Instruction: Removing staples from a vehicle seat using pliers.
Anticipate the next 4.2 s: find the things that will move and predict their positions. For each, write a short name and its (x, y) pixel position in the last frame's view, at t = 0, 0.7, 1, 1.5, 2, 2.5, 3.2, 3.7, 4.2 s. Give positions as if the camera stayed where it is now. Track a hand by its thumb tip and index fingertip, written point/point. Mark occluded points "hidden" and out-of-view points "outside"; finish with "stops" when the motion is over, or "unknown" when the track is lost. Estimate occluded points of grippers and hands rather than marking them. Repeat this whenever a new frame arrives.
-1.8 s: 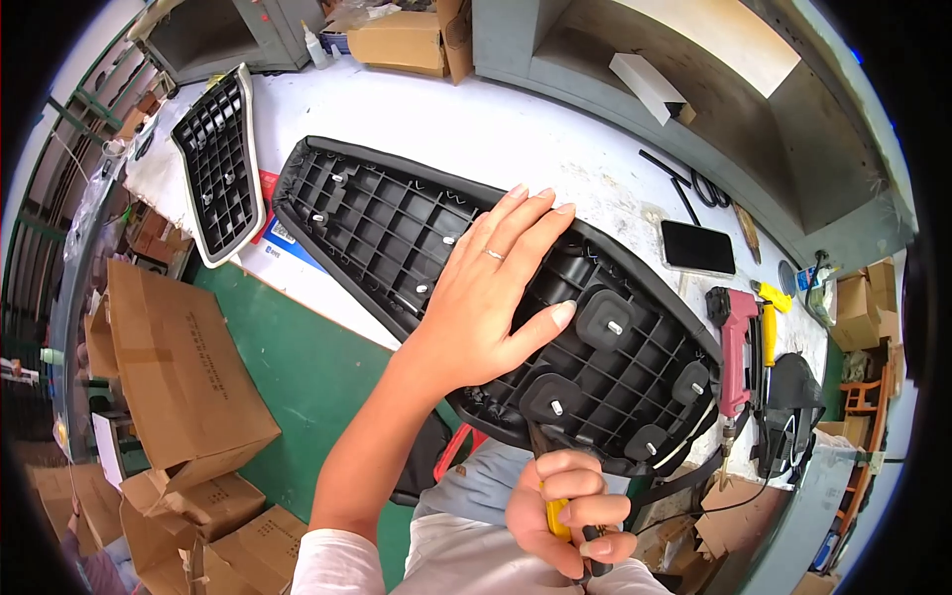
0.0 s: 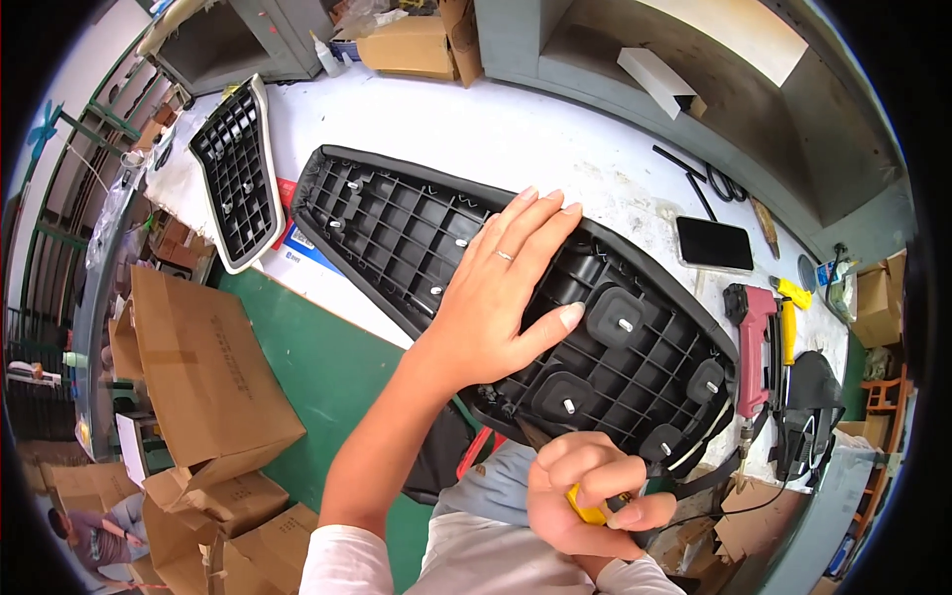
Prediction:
black vehicle seat: hidden (497, 293) (515, 300) (510, 300) (516, 300) (521, 301) (511, 307) (539, 307) (581, 334)
yellow and black needle-nose pliers: (580, 494) (662, 571) (534, 512) (588, 494) (533, 505) (572, 516) (572, 529) (653, 529) (785, 441)
right hand: (622, 568)/(620, 511) outside (578, 575)/(581, 485) (653, 571)/(663, 501) outside/(505, 547) outside/(595, 569) (618, 588)/(631, 525) (703, 580)/(725, 520) (828, 476)/(839, 438)

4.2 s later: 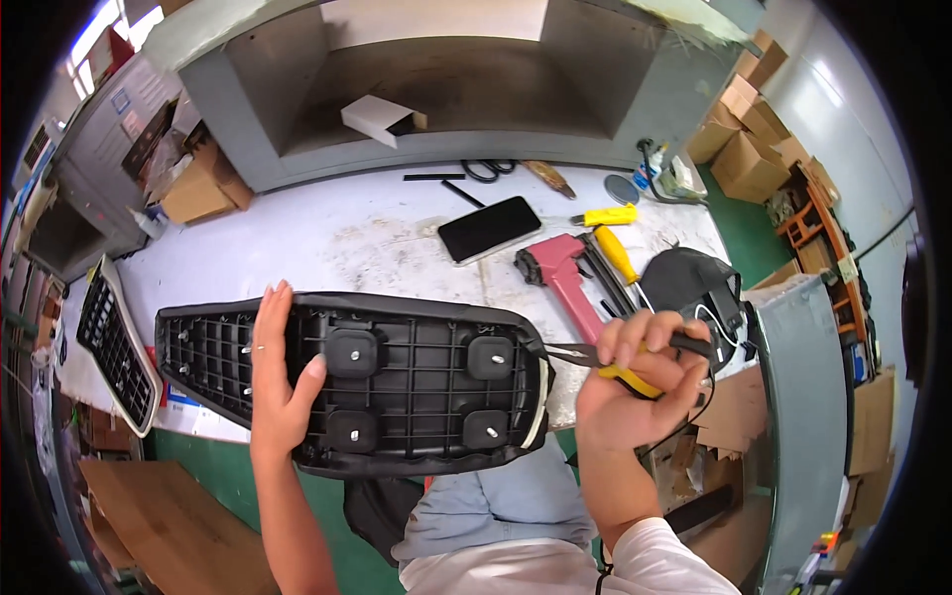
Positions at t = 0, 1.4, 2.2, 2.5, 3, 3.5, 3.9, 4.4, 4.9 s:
yellow and black needle-nose pliers: (617, 364) (561, 456) (570, 312) (595, 329) (569, 459) (528, 321) (542, 286) (567, 322) (571, 312)
right hand: (708, 363)/(690, 322) (646, 464)/(610, 411) (647, 265)/(617, 263) (642, 254)/(619, 256) (673, 492)/(632, 435) (590, 337)/(547, 262) (607, 208)/(565, 220) (654, 261)/(616, 265) (666, 260)/(633, 256)

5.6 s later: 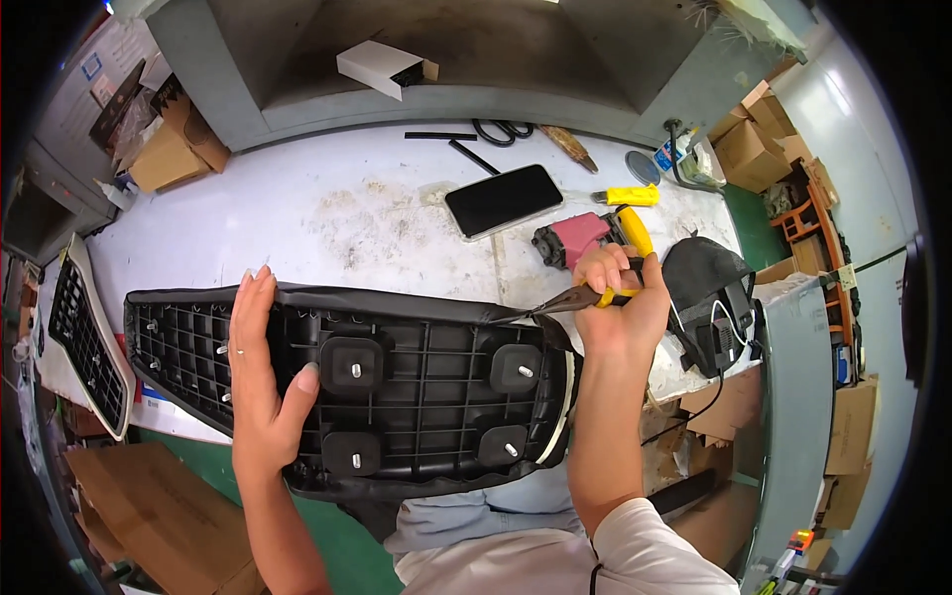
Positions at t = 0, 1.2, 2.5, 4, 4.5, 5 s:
yellow and black needle-nose pliers: (598, 296) (630, 372) (588, 493) (546, 540) (488, 301) (506, 284)
right hand: (655, 254)/(635, 253) (737, 398)/(726, 338) (710, 488)/(656, 443) (625, 564)/(588, 514) (567, 239)/(529, 190) (583, 155)/(530, 174)

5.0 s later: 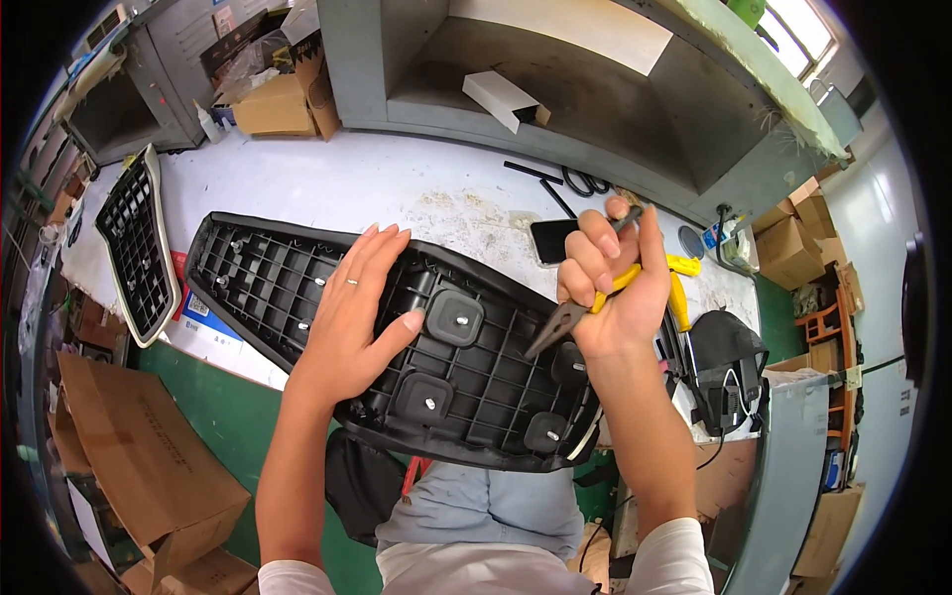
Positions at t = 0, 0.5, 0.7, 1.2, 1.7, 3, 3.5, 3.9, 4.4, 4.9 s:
black vehicle seat: (414, 336) (414, 336) (414, 335) (413, 334) (412, 334) (421, 330) (421, 330) (421, 330) (421, 348) (354, 312)
yellow and black needle-nose pliers: (592, 295) (605, 403) (606, 362) (592, 319) (535, 532) (622, 521) (623, 522) (622, 495) (596, 458) (553, 448)
right hand: (664, 216)/(630, 220) (707, 418)/(679, 357) (673, 388)/(670, 326) (671, 294)/(649, 281) (576, 563)/(557, 525) (687, 530)/(676, 492) (686, 536)/(675, 501) (650, 485)/(639, 456) (585, 442)/(589, 432) (532, 457)/(534, 434)

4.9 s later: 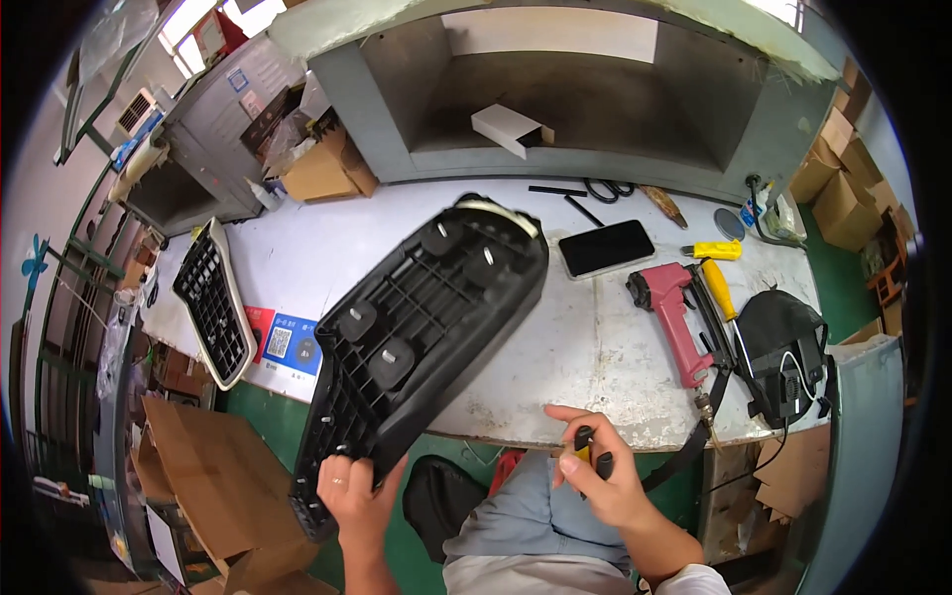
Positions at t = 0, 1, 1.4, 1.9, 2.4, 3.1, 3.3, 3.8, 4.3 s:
black vehicle seat: (409, 342) (454, 397) (448, 401) (417, 399) stops
yellow and black needle-nose pliers: (586, 451) (580, 406) (569, 407) (499, 531) (494, 523) (514, 523) (527, 516) stops
left hand: (403, 460)/(373, 475) (293, 387)/(301, 388) (287, 385)/(297, 379) (345, 371)/(361, 368) (403, 361)/(426, 357) (420, 365)/(454, 366) (427, 367)/(459, 366) (454, 360)/(482, 363) (453, 357)/(482, 363)
right hand: (565, 460)/(568, 438) (544, 400)/(565, 385) (537, 399)/(560, 383) (458, 534)/(477, 493) (450, 531)/(488, 490) (458, 534)/(519, 489) (480, 522)/(529, 479) (541, 489)/(542, 472) (534, 496)/(544, 473)

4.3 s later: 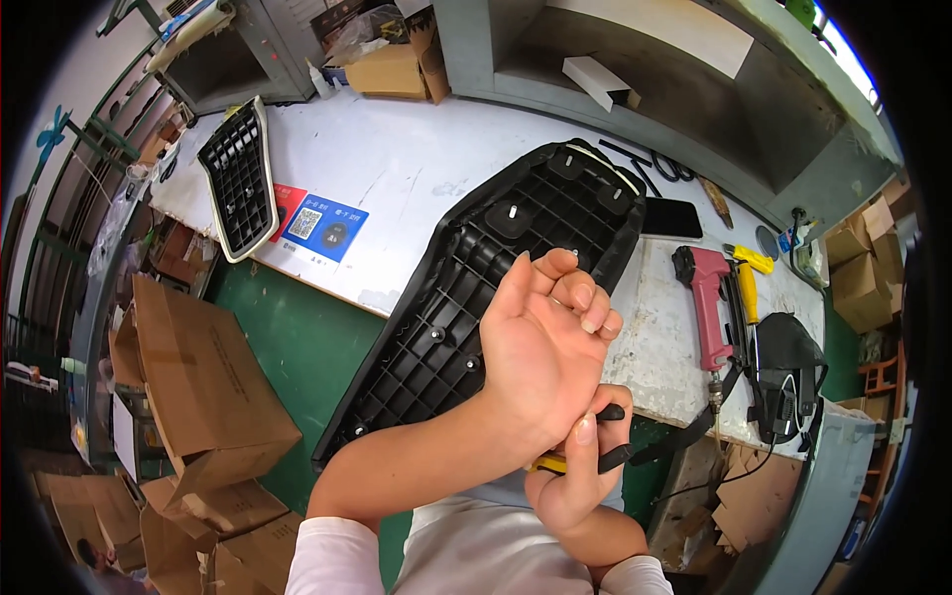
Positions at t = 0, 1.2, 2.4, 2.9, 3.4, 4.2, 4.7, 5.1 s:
black vehicle seat: (479, 290) (479, 290) (479, 290) (479, 290) (479, 290) (503, 282) (550, 281) (574, 291)
yellow and black needle-nose pliers: (562, 451) (557, 427) (567, 438) (567, 438) (648, 397) (687, 418) (664, 438) (596, 449)
left hand: (530, 254)/(565, 265) (512, 240)/(556, 250) (533, 234)/(568, 245) (534, 234)/(572, 246) (430, 175)/(466, 191) (478, 265)/(468, 187) (532, 355)/(559, 229) (555, 351)/(585, 245)
right hand: (585, 419)/(589, 402) (535, 410)/(583, 378) (517, 445)/(589, 381) (514, 448)/(590, 380) (669, 438)/(723, 343) (686, 449)/(713, 409) (656, 471)/(674, 426) (597, 458)/(581, 455)

